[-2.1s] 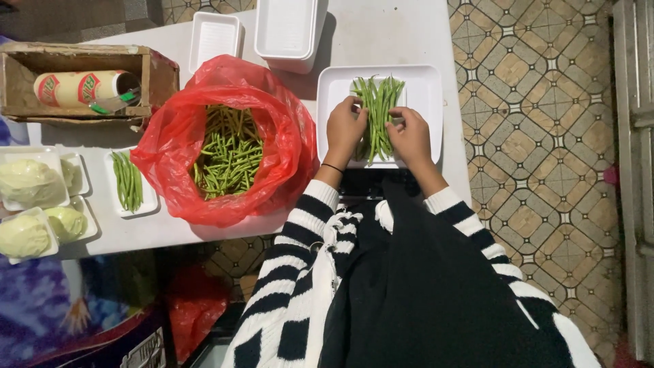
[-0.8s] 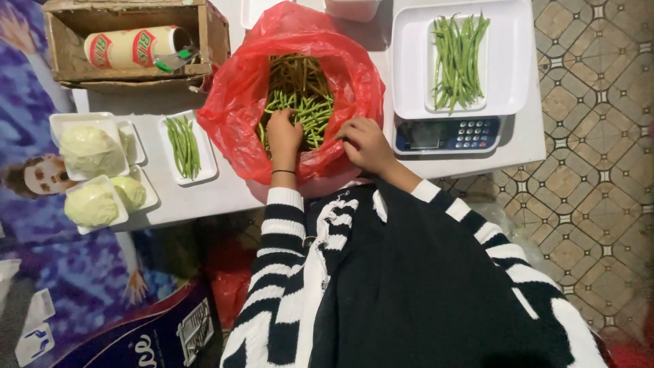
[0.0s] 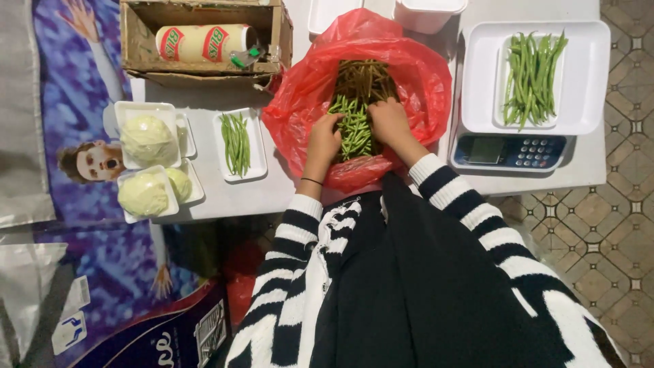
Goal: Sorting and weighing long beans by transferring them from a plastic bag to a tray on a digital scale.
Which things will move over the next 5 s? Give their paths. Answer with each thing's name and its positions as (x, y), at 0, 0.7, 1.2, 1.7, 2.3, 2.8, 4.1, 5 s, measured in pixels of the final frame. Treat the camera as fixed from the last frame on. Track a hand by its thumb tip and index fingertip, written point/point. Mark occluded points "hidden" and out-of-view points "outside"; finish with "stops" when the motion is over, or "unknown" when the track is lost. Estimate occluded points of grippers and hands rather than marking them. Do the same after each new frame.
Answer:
small bunch of green beans: hidden hidden (334, 93) (322, 105) (317, 111) (314, 110) (312, 116) (314, 123)
left hand: (338, 132)/(344, 113) (340, 115)/(347, 102) (341, 102)/(343, 93) (325, 103)/(328, 96) (319, 110)/(321, 102) (316, 110)/(318, 101) (319, 115)/(315, 107) (311, 117)/(311, 111)
right hand: (374, 126)/(371, 111) (371, 101)/(374, 92) (341, 114)/(340, 101) (357, 85)/(362, 81) (363, 89)/(373, 85) (347, 93)/(350, 87) (357, 80)/(361, 78) (352, 97)/(355, 93)

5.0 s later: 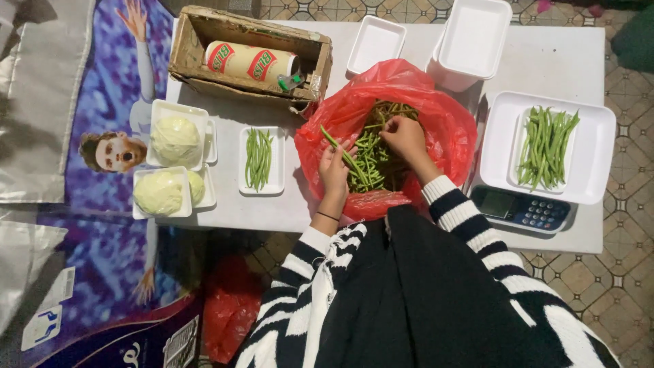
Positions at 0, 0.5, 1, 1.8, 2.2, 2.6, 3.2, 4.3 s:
small bunch of green beans: (341, 151) (358, 146) (346, 151) (342, 150) (349, 150) (357, 147) (385, 147) (584, 122)
left hand: (340, 145)/(340, 139) (361, 148)/(361, 142) (352, 146)/(346, 137) (347, 146)/(341, 137) (354, 147)/(350, 139) (370, 153)/(362, 145) (395, 158)/(392, 143) (607, 132)/(598, 119)
right hand: (382, 134)/(385, 131) (367, 144)/(373, 139) (385, 142)/(384, 136) (395, 157)/(397, 152) (399, 134)/(399, 129) (369, 143)/(368, 139) (393, 151)/(394, 145) (570, 163)/(578, 154)

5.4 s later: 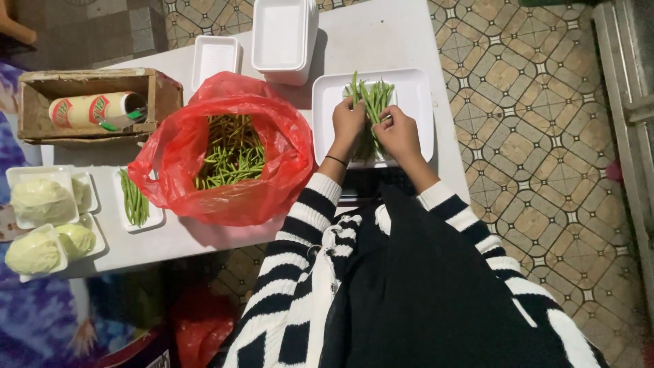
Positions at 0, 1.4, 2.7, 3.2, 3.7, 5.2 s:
left hand: (365, 101)/(363, 98) (362, 104)/(356, 101) (351, 110)/(338, 99) (353, 115)/(347, 104) (351, 117)/(349, 114) (352, 120)/(349, 117)
right hand: (375, 127)/(381, 119) (372, 130)/(372, 124) (389, 124)/(394, 112) (393, 125)/(393, 114) (383, 125)/(387, 117) (372, 129)/(367, 115)

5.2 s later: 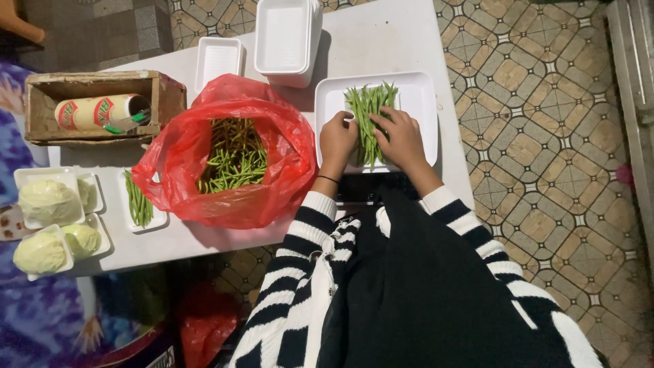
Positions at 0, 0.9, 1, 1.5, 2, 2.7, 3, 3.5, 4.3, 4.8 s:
left hand: (355, 121)/(352, 118) (395, 122)/(394, 97) (394, 124)/(392, 97) (395, 126)/(393, 98) (395, 126)/(395, 99) (289, 138)/(297, 133) (237, 144)/(235, 135) (235, 161)/(228, 148) (232, 177)/(235, 176) (182, 164)/(174, 157)
right hand: (375, 131)/(370, 116) (395, 100)/(396, 89) (395, 101)/(395, 89) (398, 104)/(403, 85) (397, 106)/(393, 97) (379, 122)/(372, 117) (325, 146)/(316, 145) (243, 192)/(240, 185) (256, 180)/(254, 169) (246, 168)/(244, 160)

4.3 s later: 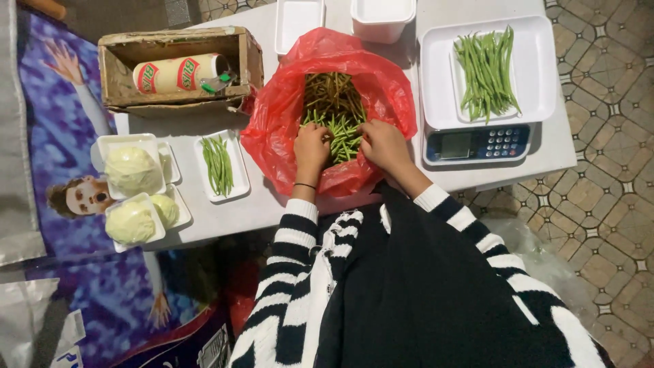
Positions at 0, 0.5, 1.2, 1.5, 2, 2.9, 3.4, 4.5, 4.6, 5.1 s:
small bunch of green beans: hidden hidden (316, 108) (307, 85) (287, 134) (286, 114) (297, 109) (277, 127) stops
left hand: (327, 141)/(331, 139) (299, 121)/(292, 114) (310, 134)/(303, 123) (297, 115)/(301, 100) (291, 131)/(294, 120) (289, 111)/(291, 103) (303, 109)/(305, 101) (281, 125)/(279, 119) stops
right hand: (360, 141)/(358, 129) (342, 131)/(339, 123) (330, 118)/(330, 111) (315, 107)/(316, 98) (313, 125)/(310, 119) (336, 112)/(333, 109) (326, 103)/(329, 87) (339, 106)/(342, 101) (334, 105)/(340, 99) (344, 104)/(345, 102)

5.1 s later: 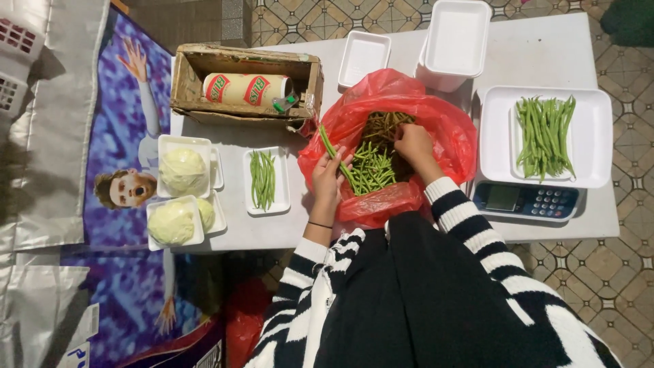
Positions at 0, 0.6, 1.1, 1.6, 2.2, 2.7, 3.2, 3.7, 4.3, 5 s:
small bunch of green beans: (335, 155) (363, 149) (369, 157) (380, 158) (434, 135) (542, 127) (568, 124) (560, 127) hidden hidden
left hand: (339, 154)/(336, 146) (363, 143)/(368, 144) (370, 154)/(371, 145) (383, 156)/(383, 148) (441, 136)/(434, 126) (556, 127)/(550, 117) (576, 124)/(555, 117) (567, 125)/(553, 112) (565, 120)/(563, 107) (563, 124)/(553, 104)
right hand: (396, 141)/(397, 138) (392, 150)/(391, 141) (381, 169)/(377, 156) (387, 174)/(388, 158) (474, 164)/(474, 152) (543, 149)/(539, 139) (575, 136)/(571, 132) (559, 138)/(560, 132) (581, 123)/(584, 111) (573, 123)/(571, 111)

